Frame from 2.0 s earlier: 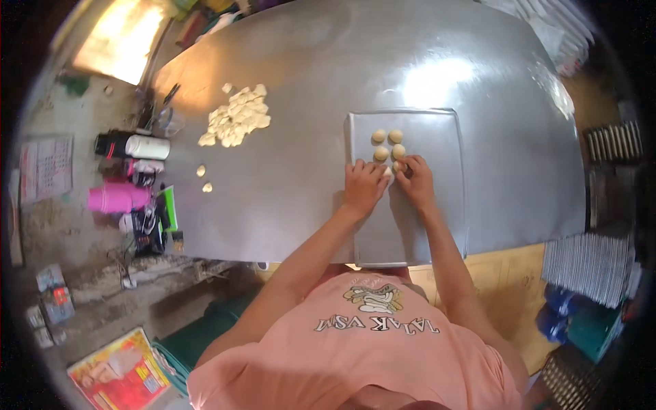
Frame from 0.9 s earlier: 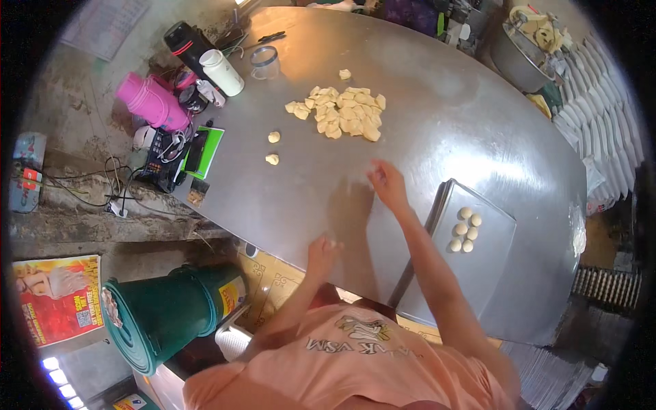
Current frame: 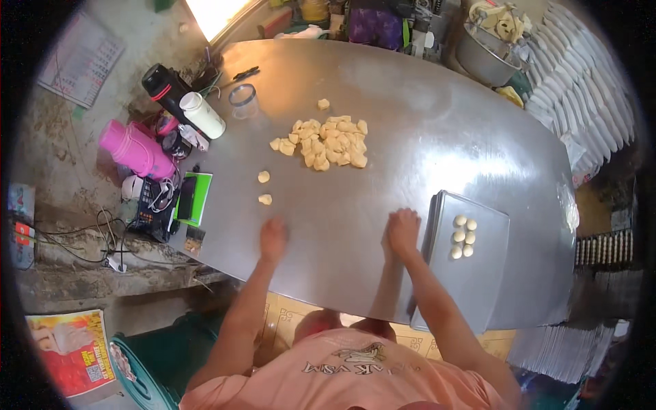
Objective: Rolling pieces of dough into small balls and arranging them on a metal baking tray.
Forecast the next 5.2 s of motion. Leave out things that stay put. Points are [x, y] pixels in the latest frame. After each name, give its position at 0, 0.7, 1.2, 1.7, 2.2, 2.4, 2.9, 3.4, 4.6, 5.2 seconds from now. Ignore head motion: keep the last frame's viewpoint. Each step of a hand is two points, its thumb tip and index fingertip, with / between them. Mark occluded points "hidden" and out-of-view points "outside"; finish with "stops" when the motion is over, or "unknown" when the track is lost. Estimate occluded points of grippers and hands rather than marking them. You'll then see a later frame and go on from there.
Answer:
small dough ball: hidden hidden hidden hidden hidden hidden [341, 224] [384, 215] [455, 271] [453, 271]
small dough ball: hidden hidden hidden hidden hidden hidden [457, 297] [478, 282] [460, 271] [465, 272]
left hand: [284, 236]/[282, 233] [297, 239]/[295, 234] [289, 237]/[287, 233] [290, 233]/[287, 230] [284, 229]/[275, 221] [291, 231]/[290, 220] [335, 221]/[329, 213] [369, 220]/[362, 208] [441, 277]/[445, 267] [315, 151]/[309, 146]
right hand: [393, 222]/[397, 222] [364, 241]/[364, 238] [359, 238]/[358, 233] [365, 238]/[362, 233] [358, 242]/[359, 241] [370, 248]/[373, 243] [449, 297]/[457, 290] [469, 284]/[477, 276] [454, 277]/[455, 266] [467, 296]/[471, 288]

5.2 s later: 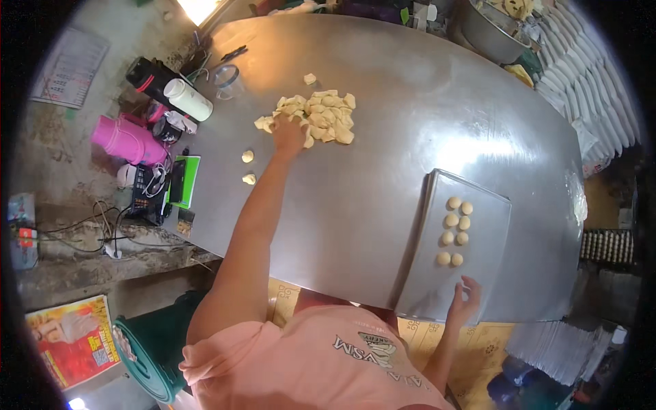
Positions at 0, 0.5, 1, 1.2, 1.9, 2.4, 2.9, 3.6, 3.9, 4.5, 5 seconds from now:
small dough ball: hidden [298, 243] hidden hidden hidden hidden hidden [284, 207] [415, 260] [439, 273] [439, 273]
small dough ball: hidden hidden hidden hidden hidden hidden hidden hidden [438, 269] [453, 275] [454, 275]
left hand: [301, 127]/[296, 122] [301, 221]/[296, 216] [293, 215]/[288, 210] [285, 209]/[283, 204] [301, 215]/[299, 210] [301, 204]/[296, 200] [301, 195]/[298, 192] [292, 204]/[287, 191] [406, 266]/[409, 255] [330, 152]/[322, 145] [319, 215]/[311, 219]
right hand: [458, 286]/[463, 278] [310, 142]/[308, 131] [364, 228]/[370, 230] [367, 232]/[371, 229] [352, 229]/[355, 225] [351, 222]/[354, 219] [347, 223]/[351, 217] [361, 238]/[366, 234] [433, 279]/[443, 270] [449, 275]/[456, 270] [319, 166]/[322, 157]

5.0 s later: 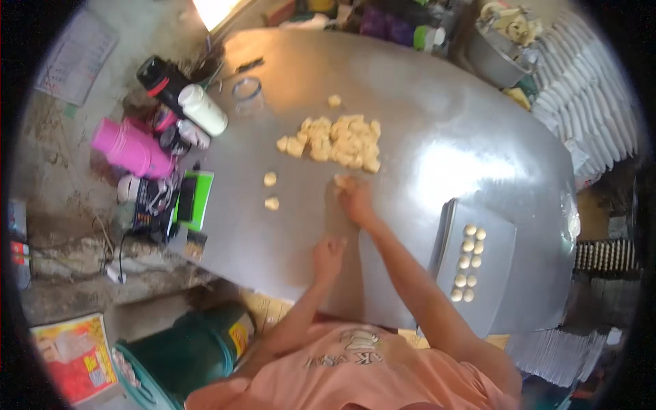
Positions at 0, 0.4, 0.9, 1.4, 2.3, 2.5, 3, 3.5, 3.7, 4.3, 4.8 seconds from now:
small dough ball: hidden hidden hidden hidden [301, 227] [331, 246] [455, 310] [455, 308] stops
small dough ball: [339, 181] hidden hidden hidden hidden [406, 265] [464, 308] stops
left hand: [342, 241]/[334, 245] [312, 238]/[309, 234] [315, 243]/[314, 234] [306, 238]/[304, 235] [311, 221]/[303, 206] [333, 253]/[331, 242] [443, 312]/[443, 303] [322, 163]/[316, 163] [331, 226]/[332, 233] [308, 244]/[305, 235] [305, 239]/[302, 236]
right hand: [342, 192]/[344, 182] [388, 244]/[394, 243] [378, 247]/[383, 244] [375, 248]/[378, 243] [375, 241]/[381, 238] [398, 275]/[404, 267] [462, 306]/[470, 301] [421, 252]/[423, 249] [344, 179]/[345, 169] [401, 234]/[408, 235] [383, 231]/[385, 228]

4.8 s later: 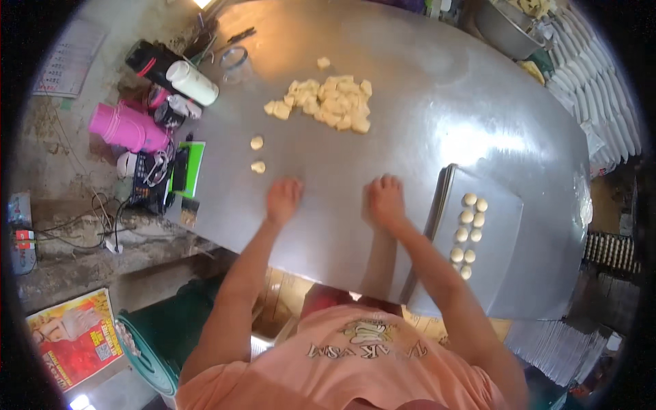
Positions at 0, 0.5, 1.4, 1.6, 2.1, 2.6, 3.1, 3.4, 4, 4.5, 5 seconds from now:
small dough ball: hidden hidden [288, 178] [326, 172] [501, 213] [496, 209] stops
small dough ball: hidden hidden hidden [407, 208] [503, 221] [506, 215] stops
left hand: [295, 204]/[293, 201] [297, 198]/[294, 197] [295, 176]/[287, 160] [333, 182]/[333, 170] [487, 207]/[486, 200] [306, 125]/[299, 127] [290, 222]/[286, 222] [300, 185]/[299, 179] [303, 205]/[300, 203] [320, 203]/[319, 199] [334, 195]/[327, 188]
right hand: [374, 196]/[378, 193] [387, 199]/[388, 193] [389, 195]/[393, 195] [404, 214]/[407, 206] [496, 218]/[502, 210] [441, 174]/[443, 167] [363, 141]/[370, 147] [392, 191]/[399, 193] [382, 223]/[385, 218] [373, 216]/[375, 210] [367, 204]/[371, 202]

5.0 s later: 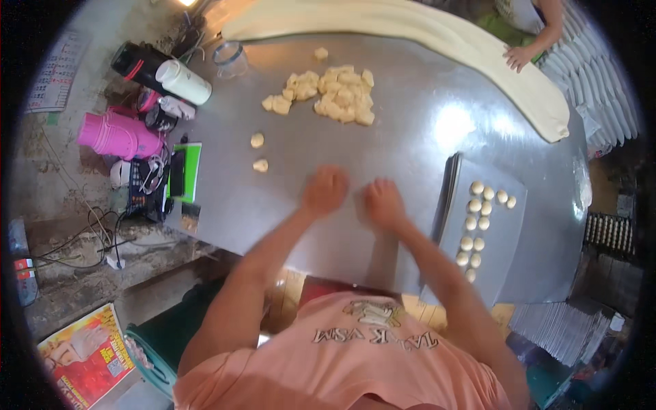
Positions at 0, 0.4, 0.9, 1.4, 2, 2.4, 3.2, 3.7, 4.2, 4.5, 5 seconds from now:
small dough ball: hidden [347, 173] [501, 212] stops
small dough ball: hidden [417, 202] [508, 215] stops
small dough ball: hidden hidden hidden hidden [307, 191] hidden hidden hidden hidden hidden [427, 208]
left hand: [340, 189]/[333, 182] [353, 186]/[351, 177] [495, 217]/[497, 207] [315, 107]/[305, 108] [284, 178]/[283, 179] [295, 195]/[290, 192] [310, 195]/[306, 192] [295, 198]/[295, 193] [301, 204]/[299, 199] [326, 192]/[320, 179] [424, 213]/[426, 204]
right hand: [374, 197]/[377, 194] [416, 212]/[418, 200] [502, 217]/[509, 209] [507, 194]/[511, 185] [342, 176]/[345, 178] [395, 185]/[401, 184] [372, 195]/[372, 190] [381, 199]/[381, 195] [388, 215]/[388, 211] [359, 202]/[362, 197] [463, 235]/[469, 225]

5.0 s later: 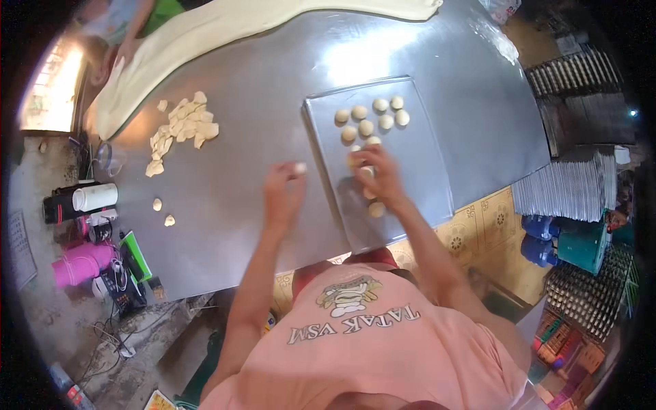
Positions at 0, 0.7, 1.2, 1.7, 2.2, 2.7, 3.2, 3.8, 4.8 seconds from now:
small dough ball: [388, 184] [388, 184] [317, 189] [258, 194] [244, 202] [242, 192] [258, 219] [241, 204] [231, 206]
small dough ball: [299, 168] [392, 140] stops
small dough ball: [355, 161] [407, 135] stops
left hand: [298, 175]/[295, 166] [326, 152]/[322, 147] [388, 191]/[391, 184] [257, 192]/[252, 192] [250, 197]/[247, 201] [248, 186]/[243, 188] [259, 216]/[252, 213] [246, 201]/[242, 201] [233, 200]/[231, 201]
right hand: [356, 169]/[354, 156] [397, 119]/[400, 110] [419, 153]/[418, 149] [451, 152]/[449, 145] [450, 143]/[447, 137] [458, 141]/[454, 135] [448, 143]/[444, 138] [446, 151]/[441, 144] [443, 155]/[438, 148]

